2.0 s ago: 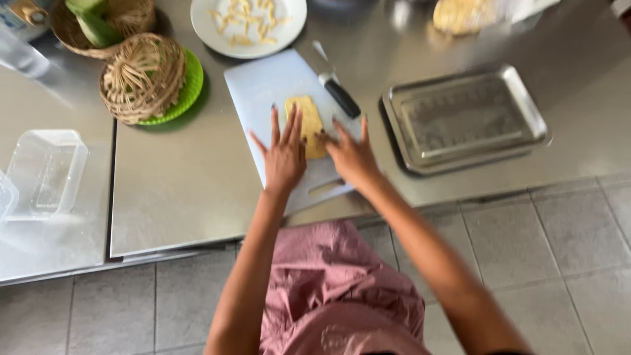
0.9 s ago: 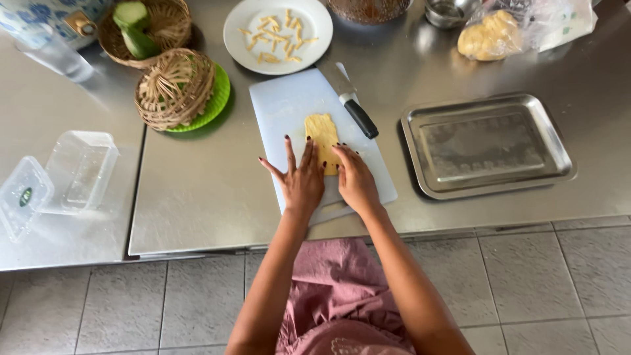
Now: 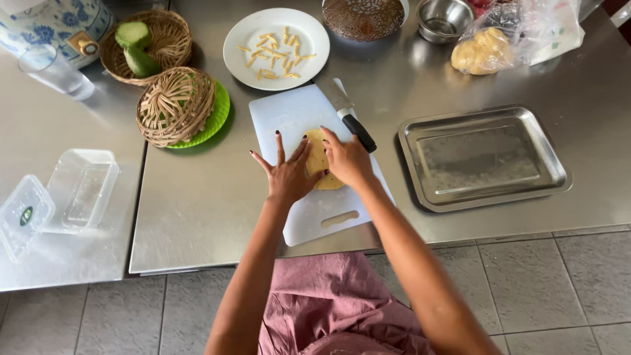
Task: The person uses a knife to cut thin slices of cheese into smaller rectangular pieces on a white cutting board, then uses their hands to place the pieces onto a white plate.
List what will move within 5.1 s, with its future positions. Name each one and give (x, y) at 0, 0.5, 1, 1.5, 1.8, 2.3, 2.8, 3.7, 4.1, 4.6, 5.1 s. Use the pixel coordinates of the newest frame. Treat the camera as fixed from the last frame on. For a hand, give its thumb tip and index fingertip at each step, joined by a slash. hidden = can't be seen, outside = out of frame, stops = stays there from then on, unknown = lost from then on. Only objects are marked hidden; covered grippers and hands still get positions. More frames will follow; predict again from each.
left hand: (324, 174)/(308, 143) (307, 157)/(301, 129) (306, 161)/(305, 131) (305, 158)/(316, 136) (304, 161)/(314, 134) (313, 181)/(308, 157) (317, 188)/(319, 161) (320, 162)/(312, 140) (312, 156)/(311, 132) (311, 182)/(308, 158) (312, 190)/(315, 166)
right hand: (331, 152)/(324, 132) (332, 144)/(311, 110) (331, 133)/(322, 107) (343, 155)/(323, 132) (342, 169)/(330, 143) (331, 172)/(341, 139) (345, 180)/(347, 152) (328, 151)/(329, 128) (312, 151)/(312, 124) (323, 182)/(326, 158) (331, 197)/(333, 169)

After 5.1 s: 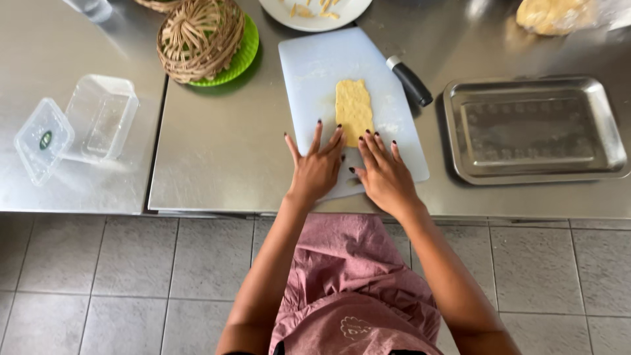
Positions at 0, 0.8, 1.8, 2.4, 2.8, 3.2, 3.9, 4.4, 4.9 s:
black-handled kitchen knife: (394, 63) (394, 63) (412, 81) (374, 132) (376, 128) (395, 120) (383, 124) (368, 125) (366, 124)
left hand: (337, 158)/(343, 134) (335, 127)/(336, 98) (329, 136)/(320, 110) (347, 143)/(343, 116) (348, 142)/(345, 119) (347, 143)/(346, 115) (350, 142)/(347, 116) (357, 144)/(350, 119) (359, 145)/(354, 121)
right hand: (356, 168)/(362, 139) (361, 105)/(356, 82) (412, 110)/(409, 115) (366, 171)/(376, 135) (363, 180)/(374, 145) (366, 176)/(378, 144) (367, 183)/(373, 148) (372, 174)/(380, 141) (372, 181)/(376, 144)

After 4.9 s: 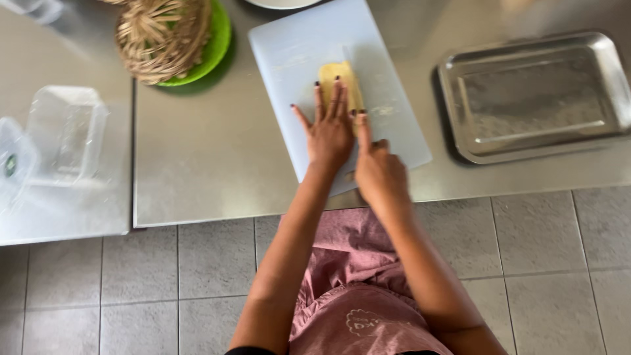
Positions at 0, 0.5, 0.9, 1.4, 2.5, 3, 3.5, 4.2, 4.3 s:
black-handled kitchen knife: (357, 99) (357, 96) (361, 100) (361, 98) (365, 101) (356, 103) (355, 101) (339, 112) (339, 110)
left hand: (351, 111)/(343, 84) (346, 113)/(337, 84) (345, 115)/(338, 87) (347, 116)/(339, 88) (347, 114)/(339, 87) (347, 114)/(337, 87) (344, 114)/(336, 87) (324, 123)/(321, 94) (323, 124)/(322, 96)
right hand: (369, 153)/(371, 111) (350, 163)/(363, 114) (368, 144)/(370, 113) (369, 144)/(373, 108) (372, 150)/(376, 112) (366, 150)/(368, 110) (363, 151)/(368, 112) (352, 159)/(354, 115) (350, 157)/(353, 113)

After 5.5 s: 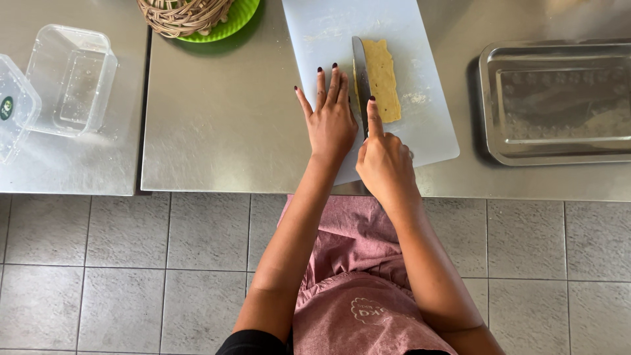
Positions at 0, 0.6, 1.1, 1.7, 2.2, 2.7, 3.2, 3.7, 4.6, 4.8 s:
black-handled kitchen knife: (364, 93) (367, 110) (365, 107) (371, 109) (399, 98) (435, 95) (435, 94) (448, 97) (415, 96) (403, 96)
small thin yellow cheese trimming: hidden hidden hidden (353, 98) (353, 98) (354, 109) (391, 80) (427, 52) (413, 52) (413, 52)
left hand: (343, 103)/(340, 75) (331, 110)/(326, 65) (324, 108)/(322, 68) (321, 108)/(322, 67) (324, 106)/(325, 68) (344, 107)/(347, 99) (354, 110)/(355, 100) (412, 45)/(422, 41) (369, 99)/(365, 68) (371, 95)/(365, 66)
right hand: (367, 141)/(377, 99) (373, 159)/(383, 117) (370, 141)/(379, 99) (375, 139)/(381, 99) (391, 135)/(408, 92) (429, 125)/(447, 87) (429, 124)/(448, 89) (439, 129)/(463, 95) (417, 131)/(423, 94) (408, 132)/(413, 97)

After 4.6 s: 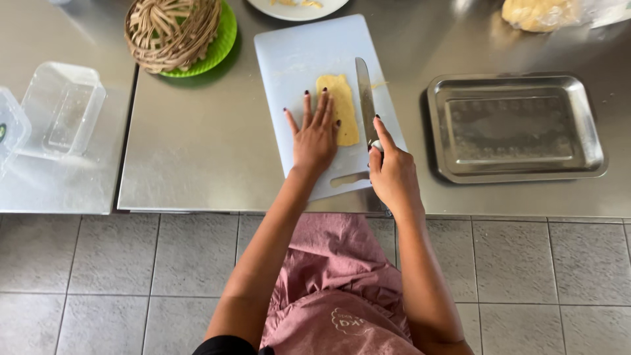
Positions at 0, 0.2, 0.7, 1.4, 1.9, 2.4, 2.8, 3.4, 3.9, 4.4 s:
black-handled kitchen knife: (370, 118) (359, 119) (354, 122) (351, 105) (350, 106) (355, 138) (387, 127) (399, 94) stops
left hand: (334, 123)/(330, 96) (336, 119)/(330, 94) (341, 120)/(333, 93) (342, 121)/(334, 94) (340, 119)/(332, 92) (337, 114)/(327, 88) (335, 112)/(328, 86) (334, 76)/(336, 69) (341, 80)/(339, 80) (345, 91)/(344, 88)
right hand: (374, 150)/(376, 117) (366, 151)/(368, 119) (361, 154)/(362, 122) (355, 132)/(357, 100) (356, 134)/(355, 102) (365, 171)/(365, 138) (385, 157)/(392, 124) (402, 120)/(419, 97) (399, 116)/(411, 97) (399, 114)/(412, 97)

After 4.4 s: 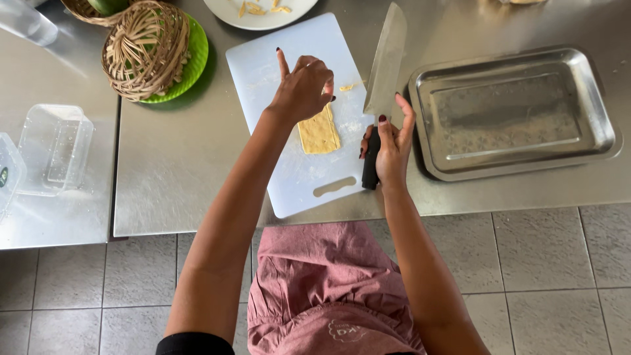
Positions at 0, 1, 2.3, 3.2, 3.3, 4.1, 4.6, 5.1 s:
black-handled kitchen knife: (380, 95) (381, 96) (385, 97) (394, 95) (391, 96) (392, 95) (391, 94) (383, 95)
long thin yellow cheese strip: (333, 124) (338, 151) (353, 154) (349, 154) (337, 156) (349, 65) (342, 67) (342, 67)
left hand: (326, 99)/(325, 96) (327, 135)/(340, 138) (363, 125)/(367, 117) (355, 121)/(363, 109) (350, 117)/(357, 104) (355, 46)/(358, 31) (325, 52)/(347, 33) (292, 121)/(289, 93)
right hand: (380, 119)/(393, 97) (386, 121)/(399, 99) (385, 117)/(399, 97) (394, 117)/(411, 98) (392, 118)/(409, 99) (391, 120)/(406, 100) (390, 118)/(404, 97) (383, 122)/(401, 96)

